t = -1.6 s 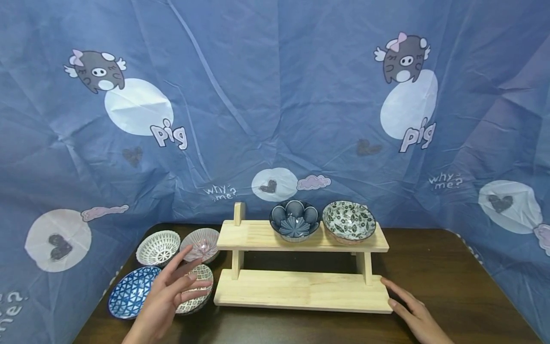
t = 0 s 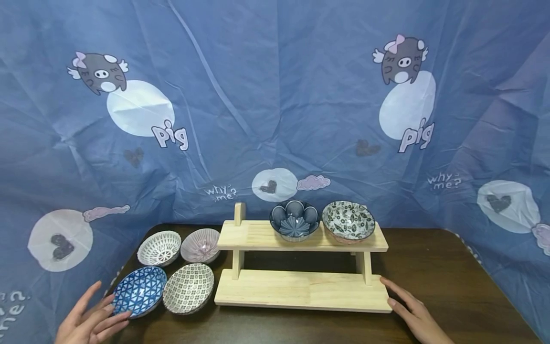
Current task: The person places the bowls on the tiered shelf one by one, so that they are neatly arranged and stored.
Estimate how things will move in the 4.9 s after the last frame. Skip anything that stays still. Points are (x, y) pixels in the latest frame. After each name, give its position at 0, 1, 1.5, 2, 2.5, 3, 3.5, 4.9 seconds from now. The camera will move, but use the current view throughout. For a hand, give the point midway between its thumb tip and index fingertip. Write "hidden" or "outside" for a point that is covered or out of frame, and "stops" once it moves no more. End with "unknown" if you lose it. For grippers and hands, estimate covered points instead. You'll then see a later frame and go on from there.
blue triangle-patterned bowl: (138, 292) (138, 292) (138, 292) (138, 292) (138, 291) (137, 291) (133, 292) (127, 283)
left hand: (112, 280) (113, 293) (119, 291) (123, 290) (125, 289) (124, 291) (119, 290) (115, 278)

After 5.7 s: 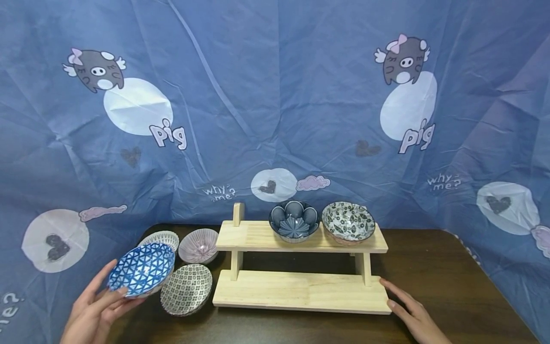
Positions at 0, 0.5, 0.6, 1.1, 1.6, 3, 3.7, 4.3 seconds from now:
blue triangle-patterned bowl: (142, 270) (154, 262) (158, 260) (171, 253) (186, 246) (226, 231) (234, 227) (237, 224)
left hand: (126, 266) (138, 258) (141, 257) (155, 248) (170, 240) (208, 226) (216, 223) (220, 220)

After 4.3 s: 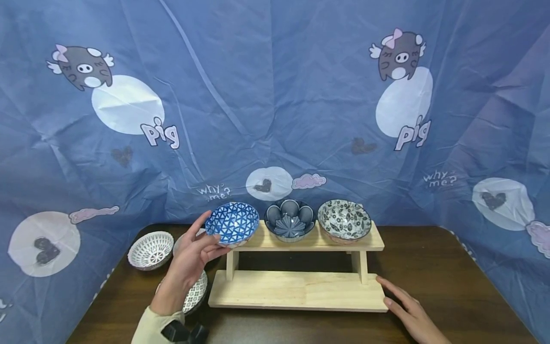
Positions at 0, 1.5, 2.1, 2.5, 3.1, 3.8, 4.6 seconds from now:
white bowl with gray checkered pattern: (191, 290) (191, 290) (191, 290) (191, 290) (191, 290) (191, 290) (180, 292)
left hand: (214, 220) (179, 236) (145, 257) (133, 270) (153, 282) (163, 287) (167, 287)

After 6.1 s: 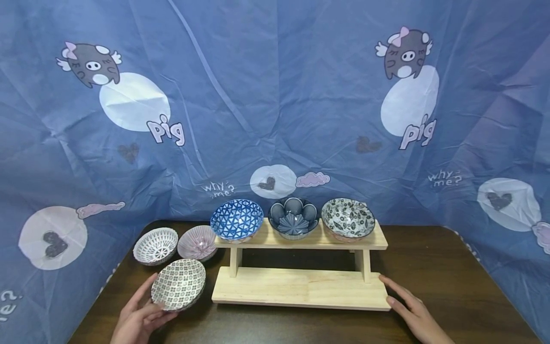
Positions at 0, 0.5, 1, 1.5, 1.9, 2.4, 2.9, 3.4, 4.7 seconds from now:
white bowl with gray checkered pattern: (179, 285) (178, 285) (182, 286) (191, 288) (201, 289) (216, 289) (233, 289) (252, 287) (293, 285)
left hand: (164, 282) (162, 283) (165, 283) (174, 283) (185, 283) (198, 280) (214, 278) (233, 276) (272, 271)

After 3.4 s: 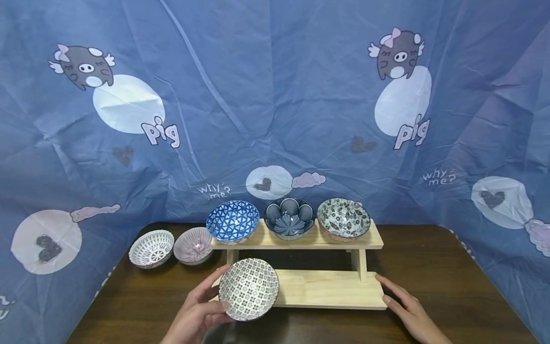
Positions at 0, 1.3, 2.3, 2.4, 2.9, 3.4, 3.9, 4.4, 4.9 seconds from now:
white bowl with gray checkered pattern: (248, 289) (289, 286) (330, 287) (332, 287) (343, 287) (348, 284) stops
left hand: (229, 277) (268, 272) (306, 273) (308, 273) (318, 273) (323, 272) stops

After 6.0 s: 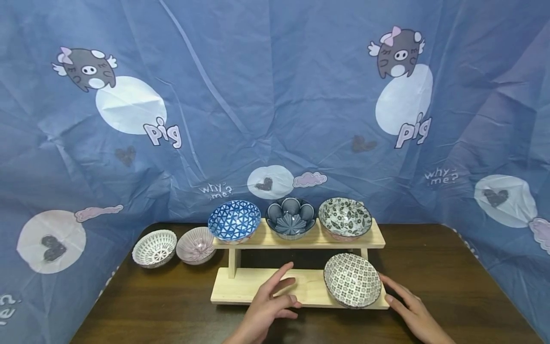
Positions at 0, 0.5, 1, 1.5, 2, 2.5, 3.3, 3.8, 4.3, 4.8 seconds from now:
left hand: (291, 272) (269, 273) (249, 273) (226, 270) (197, 266) (172, 263) (142, 261) (139, 257) (142, 253) (143, 251)

